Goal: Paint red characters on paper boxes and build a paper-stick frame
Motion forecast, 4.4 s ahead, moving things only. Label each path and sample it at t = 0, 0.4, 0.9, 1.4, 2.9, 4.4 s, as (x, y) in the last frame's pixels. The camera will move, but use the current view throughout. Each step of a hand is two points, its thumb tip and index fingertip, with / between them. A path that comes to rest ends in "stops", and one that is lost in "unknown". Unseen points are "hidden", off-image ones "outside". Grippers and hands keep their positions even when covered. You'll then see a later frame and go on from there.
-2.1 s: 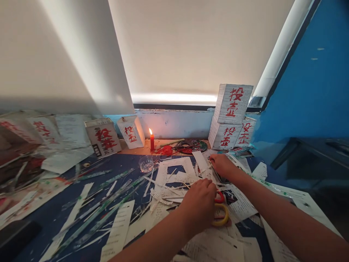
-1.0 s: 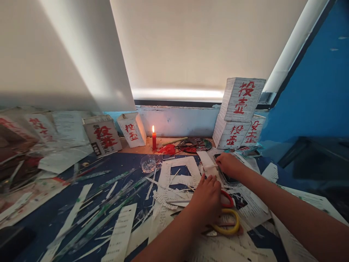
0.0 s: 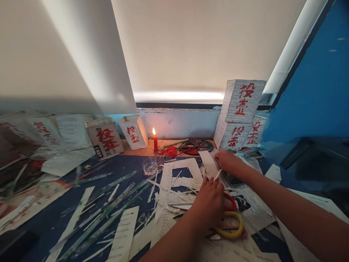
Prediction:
thin rolled paper stick: hidden hidden (225, 158) hidden hidden (201, 186)
left hand: (222, 201)/(223, 193) (222, 203)/(223, 195) (221, 202)/(223, 190) (220, 202)/(222, 190) (220, 203)/(223, 192) (208, 184)/(209, 187)
right hand: (213, 166)/(213, 161) (216, 164)/(216, 164) (225, 156)/(221, 159) (213, 160)/(213, 156) (218, 165)/(216, 164) (203, 186)/(202, 183)

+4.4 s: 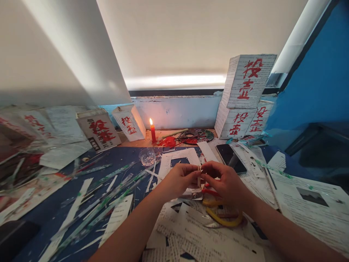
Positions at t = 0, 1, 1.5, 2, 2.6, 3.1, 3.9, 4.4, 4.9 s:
thin rolled paper stick: (199, 177) (199, 175) (195, 175) (184, 166) (195, 167) (193, 168) (200, 170) (200, 170) (190, 172)
thin rolled paper stick: (198, 182) (199, 180) (194, 180) (185, 170) (194, 174) (191, 173) (202, 169) (204, 168) (205, 164)
left hand: (206, 174)/(208, 178) (205, 173)/(210, 176) (202, 172)/(204, 176) (191, 160)/(189, 164) (201, 167)/(202, 171) (199, 163)/(197, 168) (209, 176)/(213, 179) (210, 176)/(211, 177) (198, 175)/(197, 176)
right hand: (201, 176)/(200, 173) (200, 187)/(197, 166) (199, 188)/(198, 163) (197, 184)/(197, 186) (203, 170)/(203, 171) (210, 199)/(209, 190) (209, 171)/(203, 170) (209, 171)/(204, 170) (209, 167)/(209, 166)

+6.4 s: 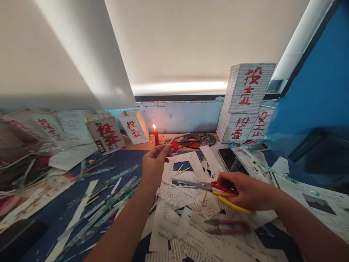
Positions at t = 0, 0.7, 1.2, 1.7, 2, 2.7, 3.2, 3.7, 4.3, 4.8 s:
scissors with red and yellow handles: (213, 188) (212, 178) stops
thin rolled paper stick: (168, 144) (182, 150) (186, 154) (187, 154) (187, 153) (191, 156) (193, 160) stops
left hand: (171, 147)/(170, 148) (183, 153)/(182, 153) (190, 156)/(189, 157) (189, 156)/(189, 157) (190, 156)/(189, 156) (193, 158)/(195, 159) (196, 164)/(197, 162) (197, 162)/(197, 165) (196, 165)/(197, 163) (195, 163)/(196, 160)
right hand: (225, 200)/(223, 193) (204, 185)/(209, 186) (204, 180)/(211, 187) (204, 180)/(211, 187) (204, 180)/(212, 187) (205, 179)/(211, 187) (206, 180)/(211, 187) (207, 183)/(212, 185) (206, 182)/(209, 183) (203, 181)/(208, 185)

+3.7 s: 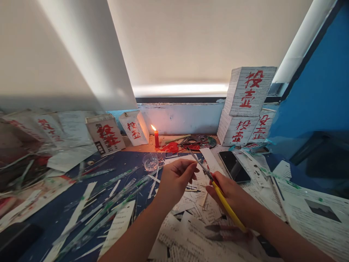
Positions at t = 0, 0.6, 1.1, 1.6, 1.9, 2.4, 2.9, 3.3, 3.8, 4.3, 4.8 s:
scissors with red and yellow handles: (213, 183) (213, 184) (212, 183) (219, 178) (215, 213) (210, 220) stops
thin rolled paper stick: (195, 163) (197, 164) (196, 162) (178, 151) (181, 152) (209, 173) stops
left hand: (198, 165)/(198, 168) (197, 169)/(198, 167) (196, 166)/(197, 163) (177, 151)/(178, 152) (182, 155)/(183, 155) (203, 178)/(209, 177) (201, 183)/(212, 180) (203, 183)/(212, 178) (203, 180)/(211, 176) (203, 179)/(209, 177) (204, 179)/(208, 178)
right hand: (208, 187)/(213, 190) (207, 187)/(210, 188) (204, 185)/(209, 189) (212, 186)/(217, 181) (228, 222)/(218, 205) (214, 180)/(210, 176) (213, 181)/(219, 192) (213, 180)/(218, 187) (211, 177)/(216, 183) (209, 178)/(216, 186) (213, 181)/(220, 186)

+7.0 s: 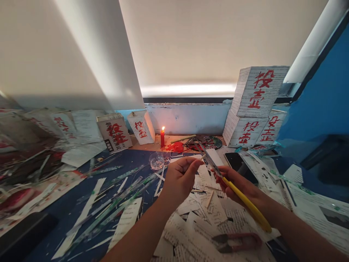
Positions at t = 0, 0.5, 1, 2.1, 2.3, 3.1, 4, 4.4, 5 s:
scissors with red and yellow handles: (222, 178) (220, 182) (219, 182) (224, 191) (223, 190) (223, 190) stops
thin rolled paper stick: (202, 159) (204, 162) (203, 162) (208, 169) (207, 168) (209, 168) (209, 168) (210, 168) (208, 165)
left hand: (201, 160)/(203, 165) (204, 163)/(205, 168) (204, 165)/(204, 169) (208, 173)/(210, 179) (208, 171)/(210, 176) (210, 169)/(212, 175) (212, 170)/(212, 173) (211, 172)/(211, 172) (209, 166)/(210, 170)
right hand: (224, 191)/(214, 172) (222, 193)/(212, 173) (219, 188)/(215, 181) (223, 197)/(220, 194) (222, 197)/(219, 194) (220, 196)/(217, 190) (218, 195)/(214, 184) (220, 194)/(216, 190) (214, 191)/(214, 183)

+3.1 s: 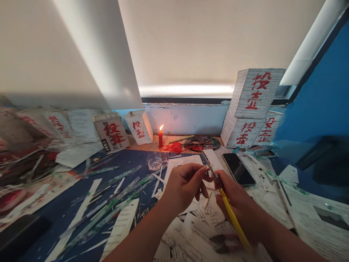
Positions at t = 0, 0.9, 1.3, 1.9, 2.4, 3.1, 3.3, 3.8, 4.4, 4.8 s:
scissors with red and yellow handles: (221, 190) (220, 190) (221, 189) (221, 187) (222, 192) (217, 217) stops
thin rolled paper stick: (207, 168) (206, 168) (208, 168) (206, 166) (180, 145) (213, 174) (217, 178) (213, 180) (186, 159) (190, 161)
left hand: (208, 170)/(209, 175) (209, 170)/(209, 173) (208, 172)/(209, 173) (207, 166)/(208, 170) (179, 148)/(180, 151) (208, 177)/(213, 176) (211, 182)/(218, 183) (205, 186)/(216, 185) (188, 160)/(188, 164) (194, 162)/(193, 166)
right hand: (218, 196)/(214, 190) (216, 195)/(212, 185) (218, 194)/(214, 191) (211, 191)/(212, 183) (223, 203)/(218, 187) (220, 184)/(217, 179) (219, 182)/(222, 189) (216, 185)/(224, 195) (214, 207)/(216, 214) (225, 230)/(213, 208)

